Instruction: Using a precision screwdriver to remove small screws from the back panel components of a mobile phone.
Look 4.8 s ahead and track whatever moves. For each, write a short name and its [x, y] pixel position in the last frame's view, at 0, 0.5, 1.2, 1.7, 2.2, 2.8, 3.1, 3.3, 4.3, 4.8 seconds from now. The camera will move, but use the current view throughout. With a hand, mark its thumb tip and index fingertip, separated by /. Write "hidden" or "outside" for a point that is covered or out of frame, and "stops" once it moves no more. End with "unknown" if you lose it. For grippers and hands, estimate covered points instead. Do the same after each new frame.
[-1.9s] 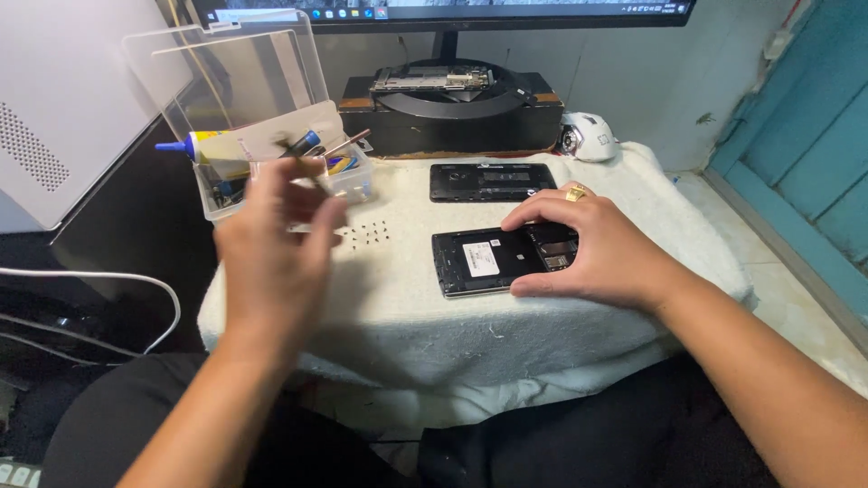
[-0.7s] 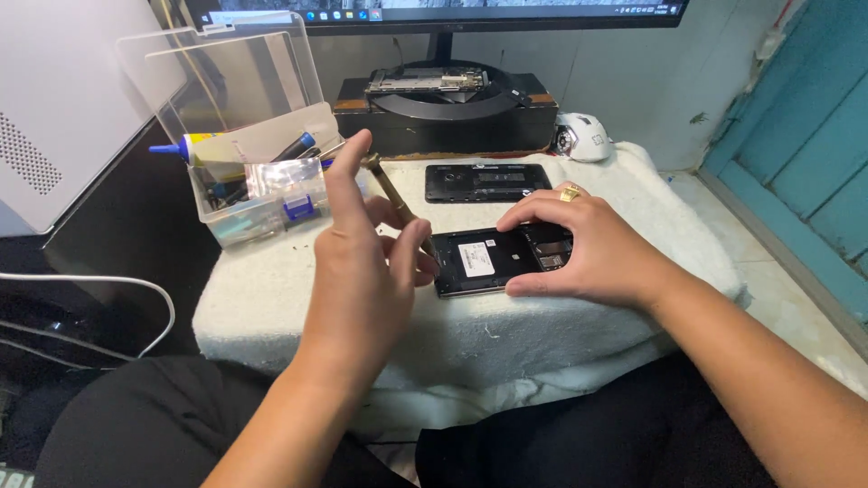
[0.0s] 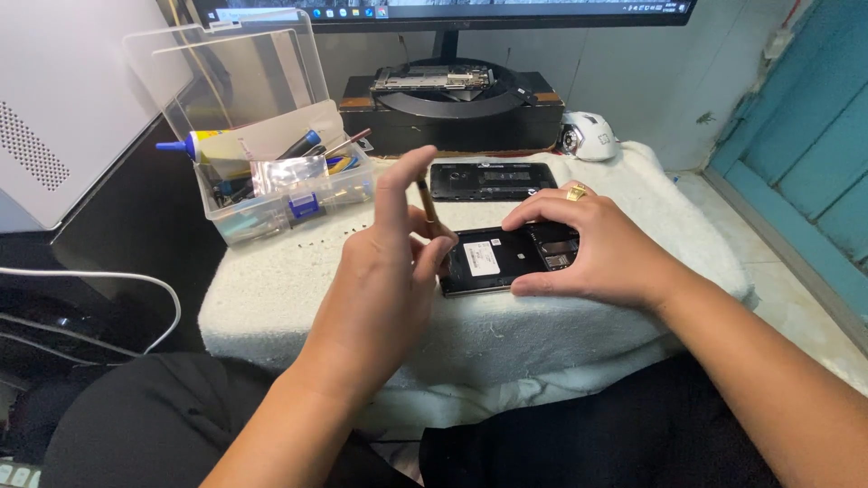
gold precision screwdriver: [431, 218] [446, 220] [448, 220] [454, 221] [448, 222] [437, 216] [279, 182] [232, 186] [411, 218] [410, 220]
left hand: [441, 248]/[432, 158] [451, 249]/[457, 166] [448, 249]/[461, 159] [453, 251]/[469, 158] [440, 251]/[453, 153] [448, 253]/[432, 148] [313, 199]/[296, 179] [258, 204]/[237, 198] [430, 235]/[418, 218] [428, 236]/[414, 221]

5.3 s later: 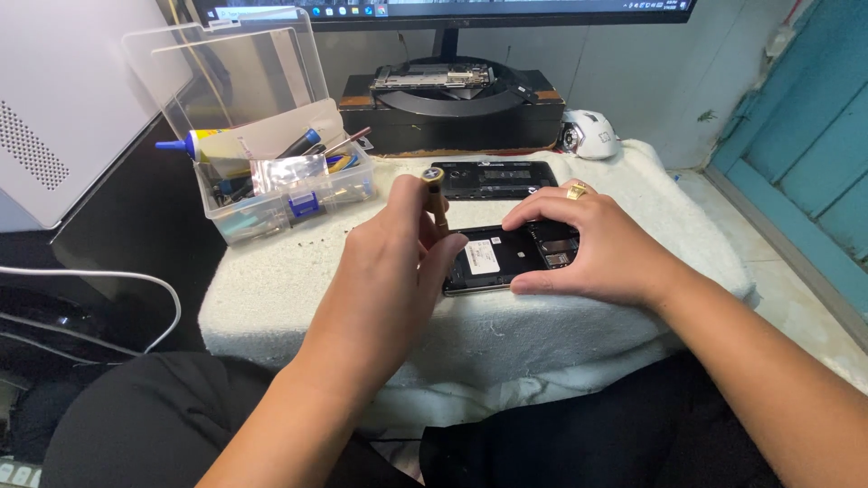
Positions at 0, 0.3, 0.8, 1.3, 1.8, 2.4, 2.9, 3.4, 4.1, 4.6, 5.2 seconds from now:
gold precision screwdriver: [439, 216] [444, 217] [439, 215] [422, 205] [248, 190] [218, 178] [400, 221] [412, 220] [442, 218] [442, 222] [434, 223]
left hand: [456, 243]/[433, 223] [455, 247]/[450, 156] [449, 246]/[441, 155] [435, 234]/[408, 143] [272, 198]/[248, 197] [239, 182]/[213, 177] [416, 238]/[380, 165] [428, 242]/[404, 170] [439, 245]/[450, 158] [443, 251]/[447, 162] [439, 262]/[434, 161]

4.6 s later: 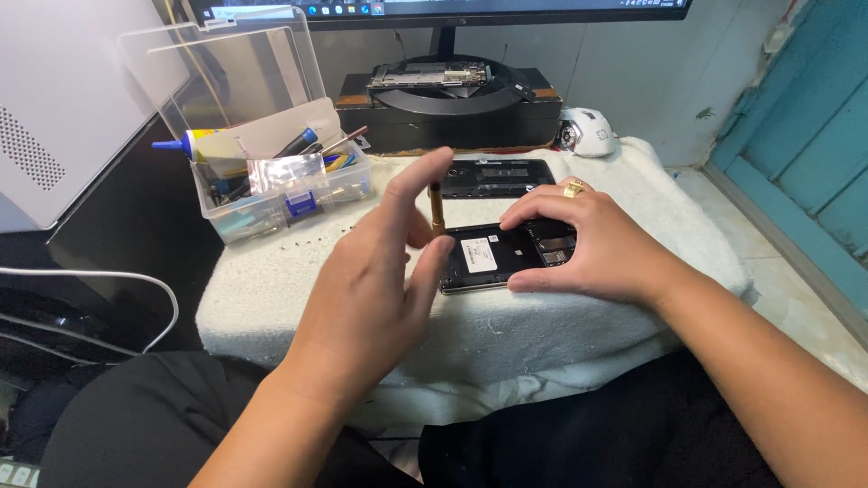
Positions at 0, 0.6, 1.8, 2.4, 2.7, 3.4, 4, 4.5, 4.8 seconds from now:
gold precision screwdriver: [438, 220] [430, 221] [244, 172] [409, 175] [416, 185] [451, 180] [450, 181] [442, 182] [409, 171]
left hand: [440, 249]/[442, 159] [436, 260]/[429, 159] [263, 171]/[239, 169] [419, 183]/[389, 117] [426, 196]/[402, 132] [453, 199]/[462, 127] [444, 206]/[460, 120] [434, 208]/[447, 124] [424, 201]/[389, 110]

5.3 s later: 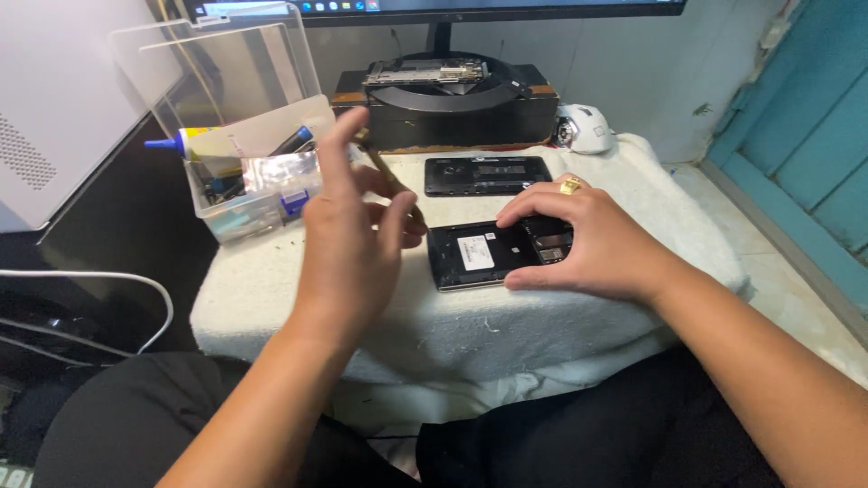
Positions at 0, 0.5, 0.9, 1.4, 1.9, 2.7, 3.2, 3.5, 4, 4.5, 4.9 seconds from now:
gold precision screwdriver: [392, 184] [412, 191] [422, 194] [451, 190] [424, 191] [256, 200] [255, 208] [266, 210] [267, 163] [412, 180] [418, 178]
left hand: [409, 202]/[367, 114] [421, 207]/[394, 135] [425, 209]/[412, 132] [441, 213]/[470, 137] [433, 212]/[419, 125] [266, 192]/[228, 169] [240, 186]/[220, 189] [257, 191]/[240, 189] [262, 146]/[247, 145] [417, 179]/[386, 129] [423, 178]/[397, 125]

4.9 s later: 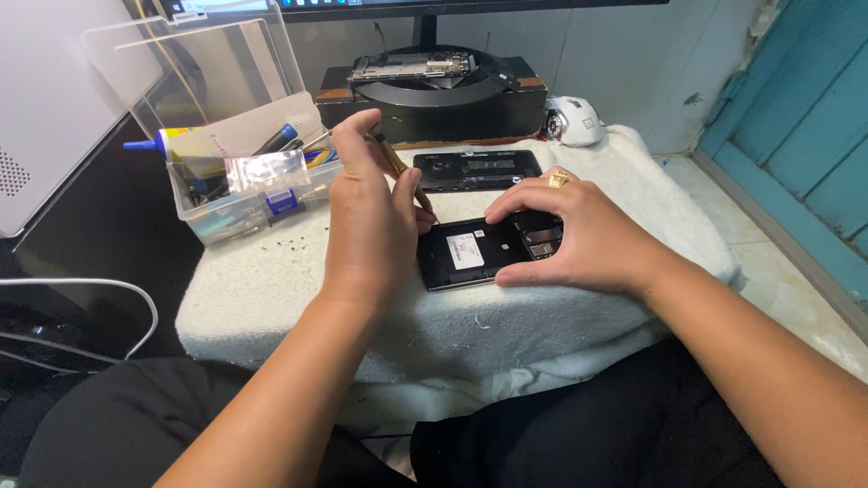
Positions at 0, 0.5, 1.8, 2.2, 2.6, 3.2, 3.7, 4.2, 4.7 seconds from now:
gold precision screwdriver: [403, 175] [437, 163] [414, 163] [277, 174] [209, 209] [171, 185] [465, 153] [484, 160] [524, 151]
left hand: [408, 175]/[380, 121] [448, 177]/[444, 111] [419, 183]/[396, 96] [303, 179]/[265, 145] [220, 203]/[193, 202] [182, 173]/[152, 167] [470, 156]/[437, 98] [487, 164]/[464, 112] [511, 174]/[542, 99]
right hand: [498, 281]/[490, 227] [498, 280]/[489, 226] [499, 281]/[488, 215] [498, 262]/[490, 215] [516, 204]/[495, 212] [533, 194]/[504, 200] [552, 212]/[512, 192] [550, 216]/[516, 187] [556, 217]/[525, 188]

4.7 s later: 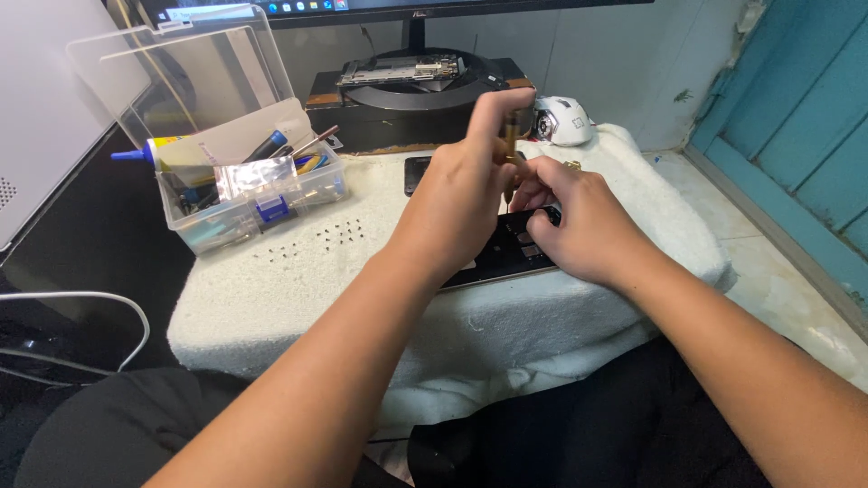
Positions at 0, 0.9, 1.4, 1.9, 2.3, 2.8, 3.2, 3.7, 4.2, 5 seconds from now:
gold precision screwdriver: [510, 153] [505, 151] [500, 150] [497, 154] [431, 141] [176, 218] [163, 214] [336, 208] [326, 203] [326, 202]
opened black phone with white label: [494, 248] [495, 248] [495, 246] [494, 248] [494, 247] [491, 250] [488, 250] [497, 242] [505, 199] [501, 261]
left hand: [498, 176]/[526, 100] [498, 175]/[518, 94] [499, 170]/[506, 96] [500, 180]/[499, 94] [452, 161]/[404, 82] [188, 209]/[163, 212] [176, 206]/[151, 206] [338, 196]/[331, 194] [329, 194]/[325, 191] [328, 195]/[325, 195]
right hand: [545, 217]/[514, 189] [544, 217]/[515, 151] [539, 220]/[513, 153] [541, 220]/[514, 156] [544, 212]/[511, 164] [490, 250]/[485, 203] [487, 273]/[477, 211] [482, 295]/[451, 208] [517, 159]/[510, 137] [536, 293]/[560, 223]

